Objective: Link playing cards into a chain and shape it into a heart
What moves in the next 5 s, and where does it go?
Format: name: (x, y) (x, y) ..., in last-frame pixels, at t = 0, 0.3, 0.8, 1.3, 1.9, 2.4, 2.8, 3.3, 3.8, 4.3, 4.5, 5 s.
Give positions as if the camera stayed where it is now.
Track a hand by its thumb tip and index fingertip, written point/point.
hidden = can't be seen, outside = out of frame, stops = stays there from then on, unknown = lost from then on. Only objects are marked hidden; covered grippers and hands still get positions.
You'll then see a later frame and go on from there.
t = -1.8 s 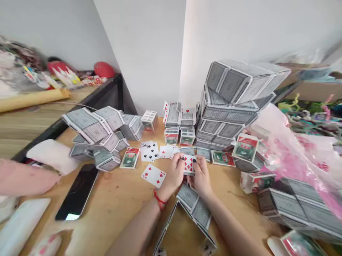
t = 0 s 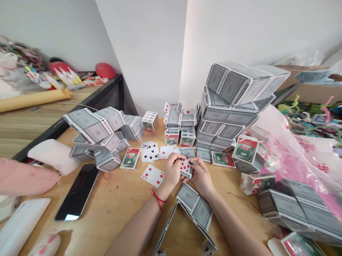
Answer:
left hand: (179, 161)/(184, 161) (180, 161)/(186, 160) (184, 162)/(190, 160) (182, 161)/(187, 161) (186, 160)/(187, 161) (186, 159)/(188, 161) (186, 158)/(186, 162) (186, 158)/(188, 161) (187, 159)/(188, 161) (189, 161)/(190, 162) (186, 162)/(189, 161) (185, 160)/(186, 167)
right hand: (190, 165)/(190, 162) (194, 159)/(186, 159) (193, 162)/(188, 162) (188, 163)/(185, 164) (188, 163)/(185, 163) (188, 162)/(184, 167) (189, 161)/(185, 165) (190, 162)/(185, 161) (188, 161)/(185, 169) (194, 160)/(190, 172) (188, 163)/(186, 170) (188, 163)/(185, 171)

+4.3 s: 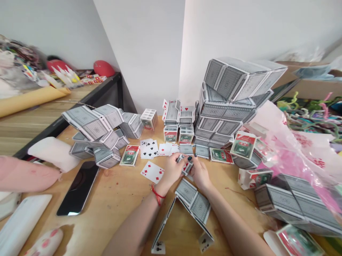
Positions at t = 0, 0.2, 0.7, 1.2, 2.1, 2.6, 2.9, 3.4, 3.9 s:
left hand: (188, 157)/(188, 158) (185, 159)/(188, 157) (184, 157)/(184, 163) (183, 154)/(187, 159) (188, 160)/(190, 158) (190, 158)/(190, 156) (187, 156)/(189, 161) (184, 156)/(183, 164) (187, 157)/(189, 160)
right hand: (192, 156)/(189, 168) (187, 159)/(185, 167) (187, 160)/(183, 168) (185, 160)/(185, 169) (187, 161)/(185, 167) (187, 159)/(186, 168) (188, 157)/(184, 165) (186, 159)/(184, 168) (190, 158)/(186, 165)

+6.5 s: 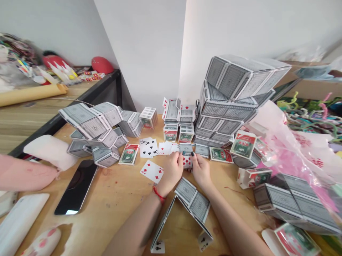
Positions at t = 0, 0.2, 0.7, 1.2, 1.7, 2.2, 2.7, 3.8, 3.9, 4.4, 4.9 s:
folded red diamond playing cards: (187, 161) (183, 159) (184, 157) (183, 157) (184, 158) (184, 158) (184, 161) (184, 159) (184, 158) (188, 151) (190, 154)
left hand: (181, 155)/(182, 161) (177, 153)/(179, 153) (179, 157)/(182, 151) (178, 158)/(182, 152) (178, 158)/(182, 152) (177, 157)/(182, 149) (177, 156)/(184, 152) (174, 153)/(172, 149) (173, 153)/(171, 149) (174, 153)/(172, 150) (186, 162)/(185, 164)
right hand: (193, 155)/(190, 162) (187, 158)/(186, 155) (187, 159)/(188, 149) (187, 160)/(187, 150) (190, 156)/(187, 150) (190, 155)/(186, 160) (188, 157)/(181, 156) (191, 155)/(184, 155) (192, 154)/(184, 155) (201, 151)/(195, 150) (202, 150)/(197, 150)

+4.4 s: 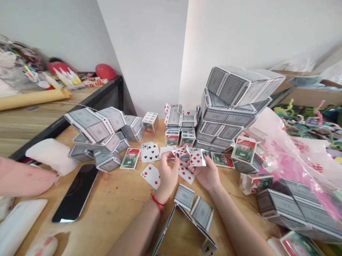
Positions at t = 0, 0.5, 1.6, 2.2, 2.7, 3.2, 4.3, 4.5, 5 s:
folded red diamond playing cards: (190, 156) (192, 158) (190, 160) (190, 162) stops
left hand: (176, 158)/(174, 155) (189, 167)/(187, 168) (188, 171)/(186, 153) (193, 174)/(191, 155) stops
right hand: (203, 155)/(197, 154) (204, 155)/(199, 155) (198, 158)/(197, 157) (195, 158)/(196, 156) stops

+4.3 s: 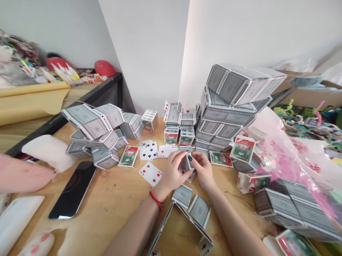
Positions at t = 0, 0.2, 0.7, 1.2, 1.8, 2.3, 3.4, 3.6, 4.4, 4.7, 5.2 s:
left hand: (190, 170)/(189, 153) (190, 170)/(188, 153) (189, 170)/(189, 153) (189, 170)/(189, 153) (191, 170)/(190, 153) (192, 171)/(190, 154) (191, 171)/(190, 154) (191, 170)/(191, 152) (185, 158)/(187, 151) (186, 160)/(187, 152) (187, 160)/(184, 152)
right hand: (192, 159)/(193, 156) (193, 157)/(193, 155) (192, 158)/(192, 156) (192, 157)/(192, 156) (191, 160)/(189, 153) (191, 161)/(188, 153) (190, 163)/(189, 154) (191, 161)/(191, 152) (187, 168)/(193, 152) (185, 168)/(191, 152) (190, 162)/(194, 150)

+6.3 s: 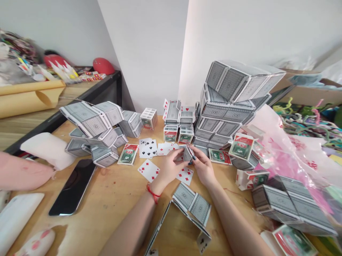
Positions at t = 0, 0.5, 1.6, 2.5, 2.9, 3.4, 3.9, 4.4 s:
folded red diamond playing cards: (188, 154) (186, 155) (185, 157) (186, 159) (185, 158) (181, 157) (178, 158) (180, 161)
left hand: (188, 163)/(186, 148) (187, 164)/(185, 149) (184, 164)/(188, 151) (186, 166)/(192, 154) (186, 166)/(192, 153) (185, 160)/(181, 145) (183, 158)/(178, 146) (185, 158)/(182, 162)
right hand: (194, 158)/(192, 147) (193, 157)/(189, 148) (190, 158)/(188, 159) (190, 158)/(189, 162) (191, 157)/(187, 158) (188, 160)/(184, 154) (181, 164)/(180, 171) (183, 166)/(185, 174)

